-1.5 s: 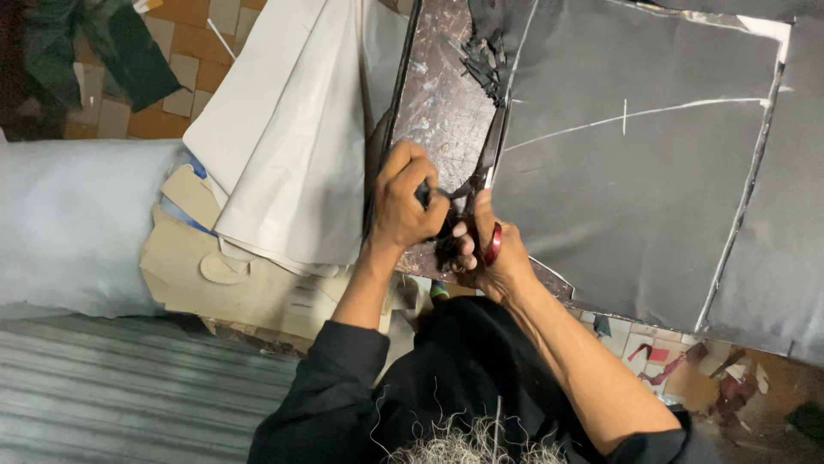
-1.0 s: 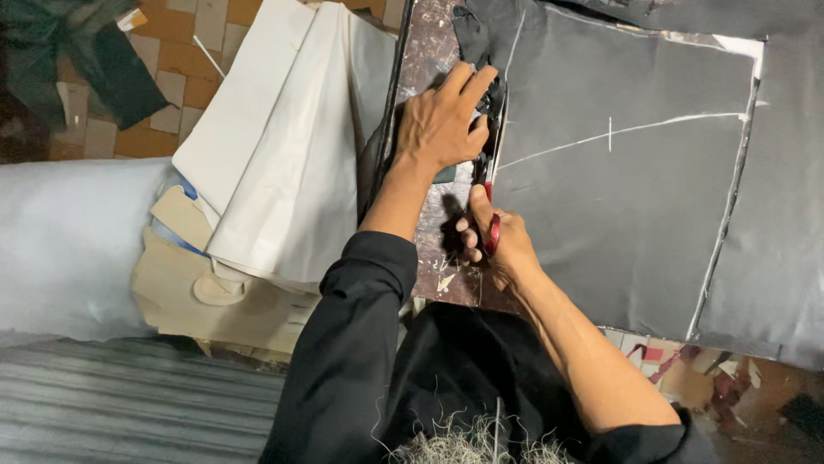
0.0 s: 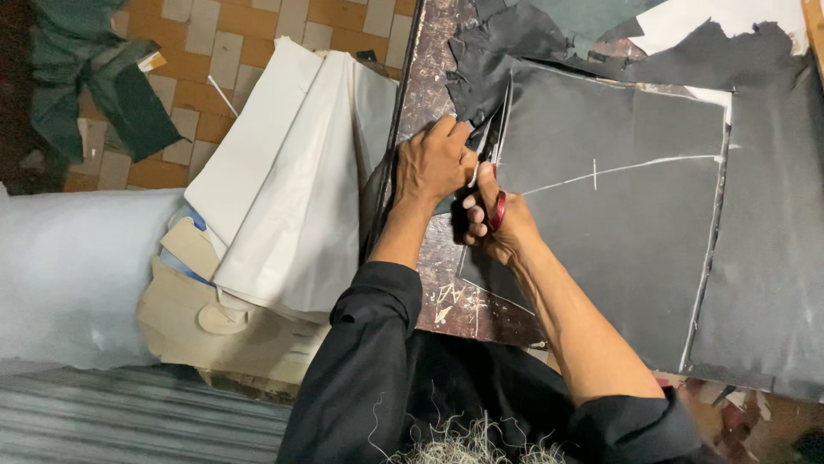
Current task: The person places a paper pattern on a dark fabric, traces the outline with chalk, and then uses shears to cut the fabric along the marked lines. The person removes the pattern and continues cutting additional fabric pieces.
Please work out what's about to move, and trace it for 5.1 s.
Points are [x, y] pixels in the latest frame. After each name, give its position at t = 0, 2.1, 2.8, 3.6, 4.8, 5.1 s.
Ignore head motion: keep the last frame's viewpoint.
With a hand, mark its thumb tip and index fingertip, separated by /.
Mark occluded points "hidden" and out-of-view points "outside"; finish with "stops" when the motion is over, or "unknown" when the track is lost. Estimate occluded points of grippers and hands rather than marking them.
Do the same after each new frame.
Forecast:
red-handled shears: [493, 174] [726, 286] [693, 273] [627, 295] [586, 265] [573, 252]
large chalk-marked black leather panel: [590, 229] [590, 229] [531, 208] [433, 222] stops
tapered leather piece with green back: [608, 122] [608, 122] [497, 93] [496, 155] [501, 168] [497, 167]
ragged dark leather trimming: [483, 77] [645, 54] [672, 26] stops
left hand: [464, 147]/[459, 141] outside [431, 247]/[404, 243] [533, 302]/[532, 297] stops
right hand: [489, 160]/[474, 201] [718, 333]/[699, 334] [699, 311]/[689, 319] [654, 317]/[657, 338] [600, 289]/[619, 305] [587, 276]/[607, 292]

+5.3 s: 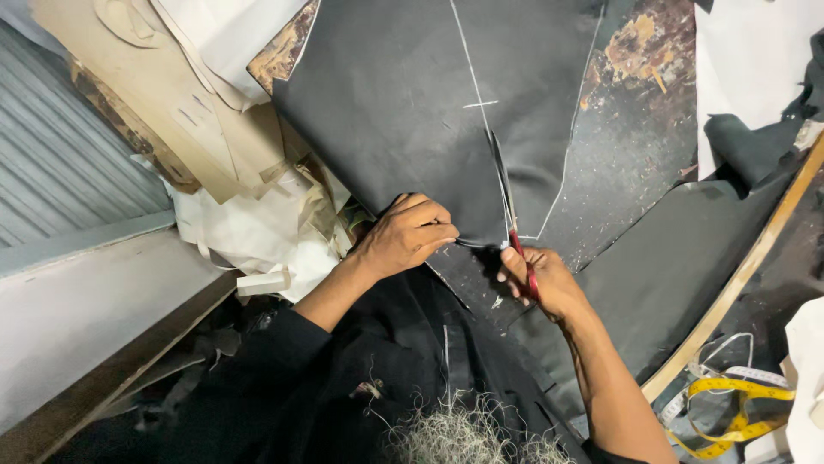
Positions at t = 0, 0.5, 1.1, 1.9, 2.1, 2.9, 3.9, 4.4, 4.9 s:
red-handled shears: [511, 226] [511, 195] [509, 172] [504, 129] [496, 116] [489, 77] [608, 393] [583, 409] [585, 385]
large chalk-marked black leather panel: [431, 116] [421, 115] [416, 124] [407, 127] [402, 128] [403, 122] [488, 169] [483, 192] outside
tapered leather piece with green back: [534, 97] [527, 84] [522, 75] [516, 70] [515, 65] [526, 45] outside hidden hidden
left hand: [451, 241]/[453, 235] [446, 240]/[450, 234] [448, 244]/[451, 239] [444, 244]/[449, 237] [444, 242]/[448, 236] [443, 242]/[448, 235] [522, 77]/[540, 24] [549, 60]/[565, 38] outside
right hand: [503, 250]/[505, 279] [501, 214]/[512, 244] [496, 185]/[507, 218] [481, 135]/[494, 175] [471, 119]/[488, 161] [464, 79]/[482, 121] [582, 423]/[586, 440] [557, 436]/[567, 454] [572, 364]/[593, 379]

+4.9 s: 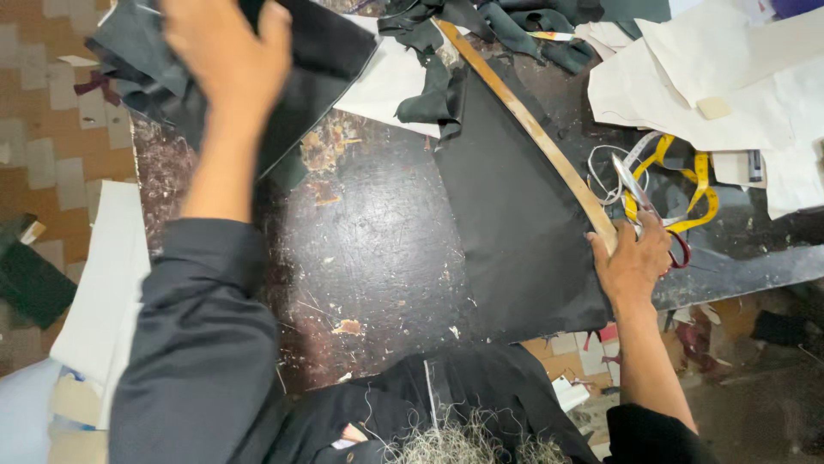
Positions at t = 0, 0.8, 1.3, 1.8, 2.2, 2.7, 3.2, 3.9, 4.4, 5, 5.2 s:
red-handled shears: [651, 217] [648, 235] stops
tapered leather piece with green back: hidden hidden hidden hidden hidden hidden hidden hidden hidden [402, 242] [398, 279]
black leather remnant with ragged edge: [521, 213] [555, 179] [454, 197] [406, 183] [364, 275] [340, 291] [332, 315] stops
left hand: [273, 16]/outside [501, 29]/[490, 33] [454, 131]/[463, 119] unknown
right hand: [591, 238]/[615, 225] [505, 307]/[536, 269] [572, 276]/[572, 264] [591, 231]/[572, 217] [533, 276]/[519, 266] [457, 256]/[462, 222] [467, 234]/[477, 199] [509, 259]/[521, 236] [514, 287]/[519, 265] [472, 307]/[466, 287] [484, 326]/[476, 309]

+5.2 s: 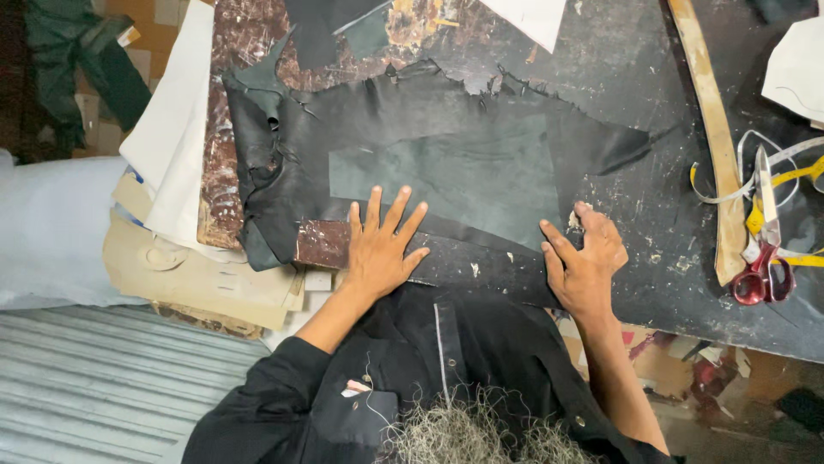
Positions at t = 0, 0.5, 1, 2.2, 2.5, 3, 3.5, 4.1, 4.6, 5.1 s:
tapered leather piece with green back: [463, 174] [474, 189] [428, 114] [415, 174] [381, 131] [446, 127] [444, 172] [437, 181] [455, 187] [434, 178]
left hand: [425, 249]/[423, 201] [454, 245]/[447, 198] [457, 146]/[419, 122] [385, 166]/[381, 122] [407, 170]/[388, 130] [453, 204]/[465, 160] [431, 219]/[435, 180] [424, 241]/[425, 200] [430, 250]/[430, 207] [427, 243]/[428, 202]
right hand: [545, 246]/[542, 224] [586, 248]/[581, 229] [578, 251]/[578, 234] [485, 246]/[487, 218] [536, 247]/[548, 224] [544, 246]/[548, 225] [534, 236]/[537, 218] [543, 244]/[548, 229] [547, 248]/[555, 235] [541, 240]/[544, 227]

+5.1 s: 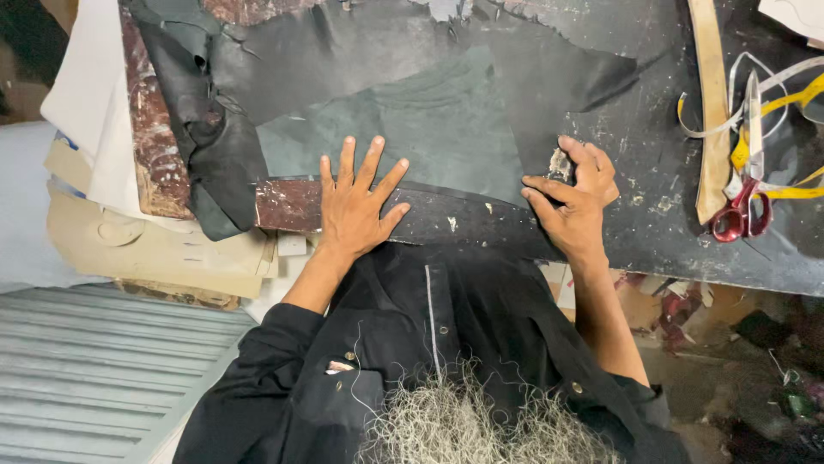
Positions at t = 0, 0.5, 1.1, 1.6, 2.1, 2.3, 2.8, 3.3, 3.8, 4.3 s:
red-handled shears: [749, 170] [749, 170] [759, 153] [743, 180] [781, 183] [776, 213] [584, 312] [582, 280] [611, 280] [691, 228]
tapered leather piece with green back: [412, 135] [407, 128] [435, 139] stops
left hand: [408, 206]/[407, 161] [401, 208]/[402, 162] [464, 164]/[458, 123] [463, 174]/[455, 137] [469, 177]/[461, 135] [473, 176]/[467, 135] [481, 168]/[480, 128] [483, 168]/[481, 129] [500, 168]/[502, 127] [443, 126]/[434, 105]
right hand: [526, 197]/[529, 183] [523, 200]/[525, 185] [723, 214]/[746, 195] [721, 228]/[747, 210] [755, 194]/[737, 195] [763, 249]/[746, 246] [605, 336]/[583, 333] [587, 296]/[568, 318] [598, 303]/[583, 327] [624, 250]/[648, 260]

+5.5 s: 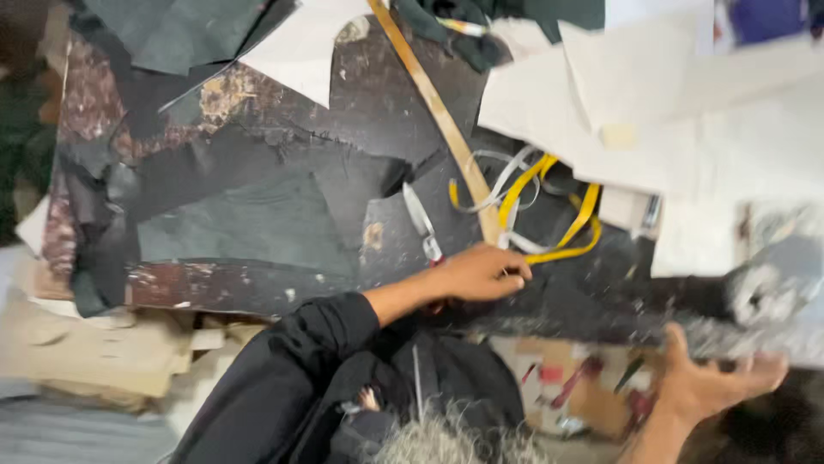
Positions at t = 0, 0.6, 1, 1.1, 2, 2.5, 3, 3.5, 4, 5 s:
white paper pattern: [740, 168] [709, 121] [710, 120] [704, 125] [748, 90] [679, 52] [392, 168] [335, 232] [218, 266] [267, 254]
round metal weight: [762, 294] [721, 257] [744, 276] [721, 275] [713, 279] [713, 279] hidden hidden hidden hidden
square worn stone slab: [779, 232] [779, 232] [779, 232] [779, 232] [769, 167] [750, 185] [715, 178] hidden hidden hidden
left hand: [517, 292]/[524, 281] [653, 202]/[635, 208] [661, 147]/[630, 145] [645, 155]/[603, 139] [718, 169]/[705, 135] [578, 102]/[593, 78] [400, 231]/[357, 211] [283, 284]/[248, 257] [135, 316]/[133, 305] outside
right hand: [664, 304]/[772, 321] [679, 252]/[771, 253] [693, 267]/[798, 267] [674, 280]/[787, 263] [717, 209]/[804, 146] [709, 209]/[796, 160] [656, 171]/[685, 136] [381, 283]/[385, 257] [292, 296]/[312, 279] [303, 287]/[312, 277]

